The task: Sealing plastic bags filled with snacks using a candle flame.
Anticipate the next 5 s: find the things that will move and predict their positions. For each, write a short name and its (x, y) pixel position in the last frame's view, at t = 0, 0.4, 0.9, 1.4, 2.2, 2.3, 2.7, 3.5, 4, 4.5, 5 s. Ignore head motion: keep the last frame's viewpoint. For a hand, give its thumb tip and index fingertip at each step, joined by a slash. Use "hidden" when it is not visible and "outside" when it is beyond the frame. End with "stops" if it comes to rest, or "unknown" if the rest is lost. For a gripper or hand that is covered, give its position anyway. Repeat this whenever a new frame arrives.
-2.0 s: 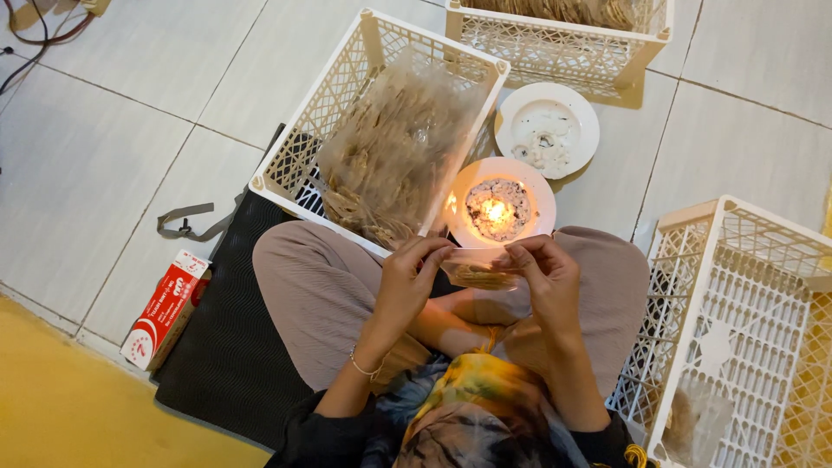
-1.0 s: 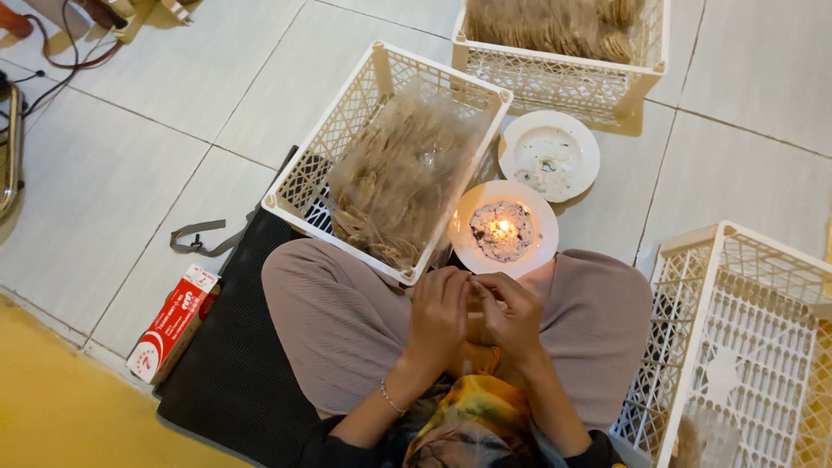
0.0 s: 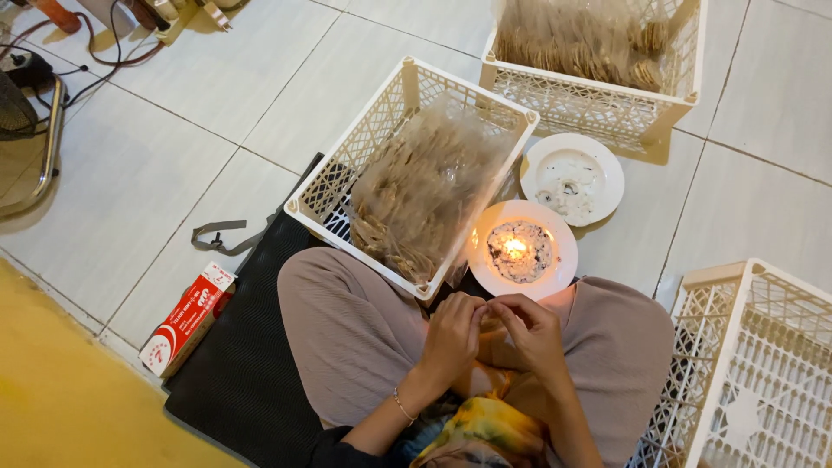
small clear plastic bag of crackers: (493, 331) (498, 326) (488, 317) (490, 327) (475, 318) (474, 317) (477, 320) (475, 318) (517, 341) (588, 409) hidden
left hand: (483, 310)/(482, 307) (491, 301)/(488, 300) (481, 304)/(479, 303) (484, 310)/(481, 308) (457, 316)/(455, 316) (454, 318)/(450, 319) (457, 315)/(453, 316) (450, 303)/(444, 306) (513, 316)/(507, 317) (576, 402)/(574, 403) (574, 430)/(575, 438)
right hand: (497, 308)/(492, 304) (504, 304)/(499, 298) (492, 304)/(486, 304) (494, 306)/(490, 307) (493, 300)/(489, 296) (496, 298)/(492, 296) (509, 299)/(505, 299) (508, 317)/(500, 316) (527, 324)/(523, 319) (590, 398)/(593, 392) (593, 434)/(603, 431)

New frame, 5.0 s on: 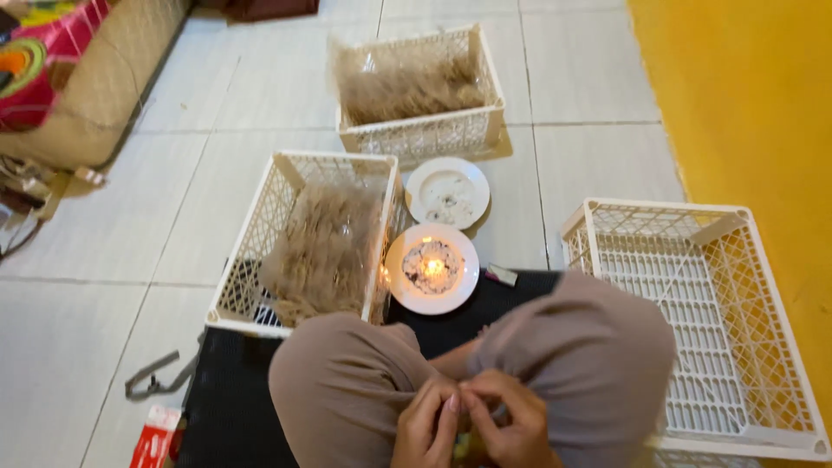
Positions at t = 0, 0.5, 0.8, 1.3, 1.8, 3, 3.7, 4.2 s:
left hand: (452, 395)/(457, 402) (474, 400)/(474, 413) (493, 426)/(490, 428) (476, 427)/(473, 429) (421, 404)/(421, 412) (405, 346)/(405, 345) (390, 359)/(389, 358) (384, 354)/(387, 353)
right hand: (467, 391)/(471, 385) (483, 392)/(483, 391) (500, 399)/(489, 405) (494, 404)/(483, 411) (439, 397)/(436, 396) (421, 336)/(417, 338) (429, 329)/(425, 331) (428, 325)/(423, 328)

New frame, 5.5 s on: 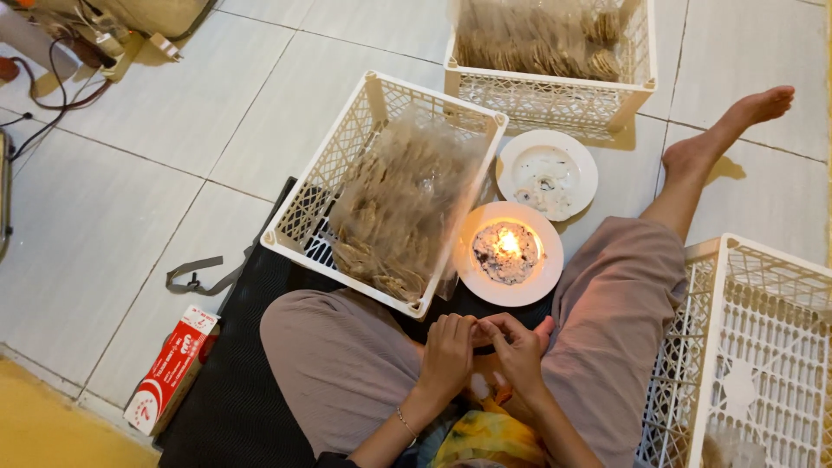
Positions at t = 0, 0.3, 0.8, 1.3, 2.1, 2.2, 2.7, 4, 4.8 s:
small clear plastic bag of crackers: (480, 338) (468, 337) (472, 337) (484, 339) (511, 344) (508, 342) (504, 335) (498, 319) (498, 320)
left hand: (475, 332)/(473, 326) (459, 329)/(456, 331) (462, 332)/(459, 333) (473, 330)/(470, 331) (492, 297)/(489, 296) (484, 295)/(481, 292) (467, 295)/(473, 298) (461, 288)/(467, 296) (462, 290)/(467, 294)
right hand: (485, 326)/(479, 325) (476, 323)/(468, 321) (483, 325)/(473, 326) (495, 336)/(487, 330) (529, 306)/(520, 314) (533, 303)/(523, 310) (522, 291)/(516, 298) (513, 275)/(511, 284) (515, 275)/(513, 285)

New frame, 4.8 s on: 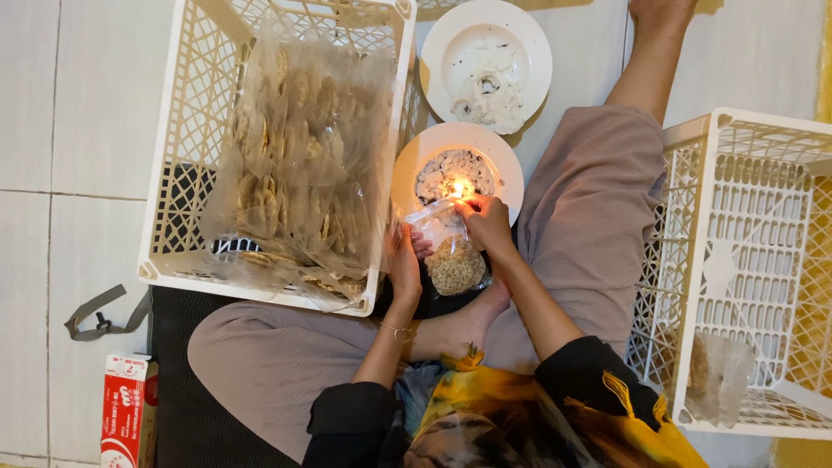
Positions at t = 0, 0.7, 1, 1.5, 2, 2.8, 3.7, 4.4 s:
small clear plastic bag of crackers: (450, 254) (453, 251) (454, 251) (452, 251) (449, 254) (450, 263) (455, 270) (455, 253)
left hand: (403, 226)/(411, 228) (406, 221)/(415, 222) (409, 217)/(417, 221) (412, 219)/(422, 226) (411, 224)/(421, 226) (414, 230)/(422, 231) (419, 237)/(428, 238) (421, 240)/(426, 238)
right hand: (457, 203)/(458, 214) (462, 201)/(462, 212) (465, 201)/(463, 211) (472, 206)/(465, 213) (476, 213)/(469, 214) (471, 215)/(467, 213) (494, 222)/(491, 200) (499, 223)/(489, 220)

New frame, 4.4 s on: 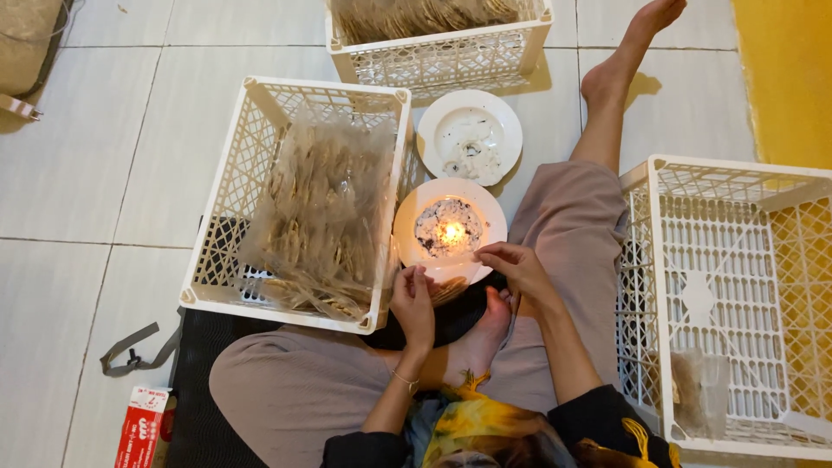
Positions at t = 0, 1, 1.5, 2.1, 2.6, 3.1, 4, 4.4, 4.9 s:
small clear plastic bag of crackers: (449, 282) (466, 286) (483, 298) (472, 297) (467, 293) (465, 291) (459, 288) (459, 287) (454, 281)
left hand: (419, 270)/(424, 270) (438, 259)/(441, 262) (441, 263)/(448, 266) (430, 272)/(436, 274) (423, 270)/(429, 272) (419, 267)/(427, 269) (416, 265)/(423, 267) stops
right hand: (484, 255)/(477, 255) (494, 255)/(486, 259) (505, 243)/(498, 252) (477, 246)/(475, 247) (470, 242)/(469, 245) (469, 243)/(467, 245) (467, 239)/(462, 243) (469, 239)/(465, 243) (472, 249)/(466, 259)

